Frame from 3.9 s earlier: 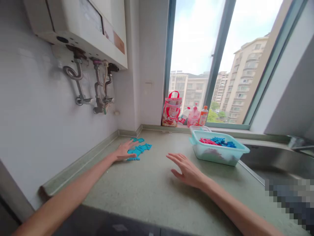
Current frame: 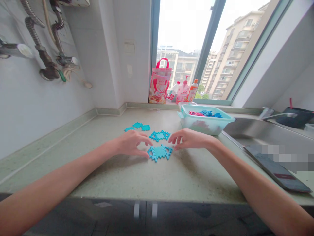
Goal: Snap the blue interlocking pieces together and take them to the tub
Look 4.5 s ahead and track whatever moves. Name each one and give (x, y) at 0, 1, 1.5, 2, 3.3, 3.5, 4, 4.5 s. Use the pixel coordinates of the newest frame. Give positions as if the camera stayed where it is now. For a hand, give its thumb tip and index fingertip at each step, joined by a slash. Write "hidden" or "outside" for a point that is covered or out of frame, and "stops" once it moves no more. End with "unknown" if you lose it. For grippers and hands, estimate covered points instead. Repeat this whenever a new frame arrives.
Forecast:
left hand: (150, 158)/(152, 149) (149, 139)/(151, 136) (149, 133)/(150, 129) (149, 134)/(148, 134) (148, 141)/(148, 142) (148, 141)/(149, 142) (135, 130)/(135, 123) (132, 125)/(133, 124)
right hand: (173, 150)/(169, 145) (166, 137)/(163, 138) (166, 132)/(163, 131) (168, 134)/(166, 135) (171, 143)/(170, 143) (171, 144)/(172, 143) (173, 144)/(171, 141) (172, 144)/(170, 141)

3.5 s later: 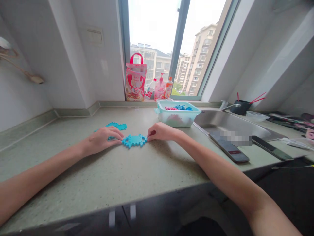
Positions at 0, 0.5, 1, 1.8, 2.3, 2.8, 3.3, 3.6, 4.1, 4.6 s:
small blue interlocking tile: hidden (104, 139) (104, 139) (104, 139) (104, 139) (104, 139) (104, 139) (107, 134) (122, 136) hidden
small blue interlocking tile: (98, 132) (100, 132) (97, 135) (100, 133) (97, 133) (97, 130) (96, 130) (106, 131) (123, 132) (132, 138)
left hand: (122, 142)/(124, 143) (108, 132)/(109, 125) (102, 127)/(105, 126) (97, 137)/(102, 130) (94, 139)/(96, 133) (98, 133)/(93, 129) (98, 133)/(95, 129) (114, 136)/(104, 134) (124, 139)/(127, 131) (115, 126)/(114, 121)

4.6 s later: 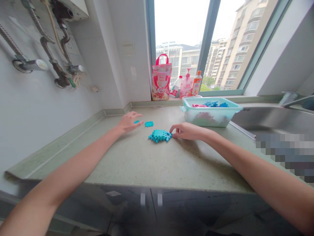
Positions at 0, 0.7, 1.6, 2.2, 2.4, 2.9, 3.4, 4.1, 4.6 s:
large blue interlocking piece: (161, 136) (160, 137) (161, 136) (160, 136) (160, 137) (160, 136) (160, 136) (161, 136) (215, 81)
small blue interlocking tile: (137, 122) (140, 125) (145, 124) (137, 124) (139, 124) (157, 132) hidden hidden hidden
small blue interlocking tile: (149, 124) (149, 124) (150, 124) (139, 126) (140, 126) (159, 133) hidden hidden hidden
left hand: (144, 122)/(143, 117) (143, 123)/(143, 120) (149, 127)/(149, 124) (136, 127)/(138, 124) (137, 127)/(139, 124) (158, 136)/(159, 131) (140, 123)/(141, 120) stops
right hand: (173, 136)/(170, 134) (174, 136)/(169, 135) (173, 136)/(170, 134) (173, 136)/(169, 135) (173, 137)/(170, 135) (176, 124)/(169, 120) (158, 140)/(150, 121) (163, 140)/(153, 135) (211, 85)/(216, 72)

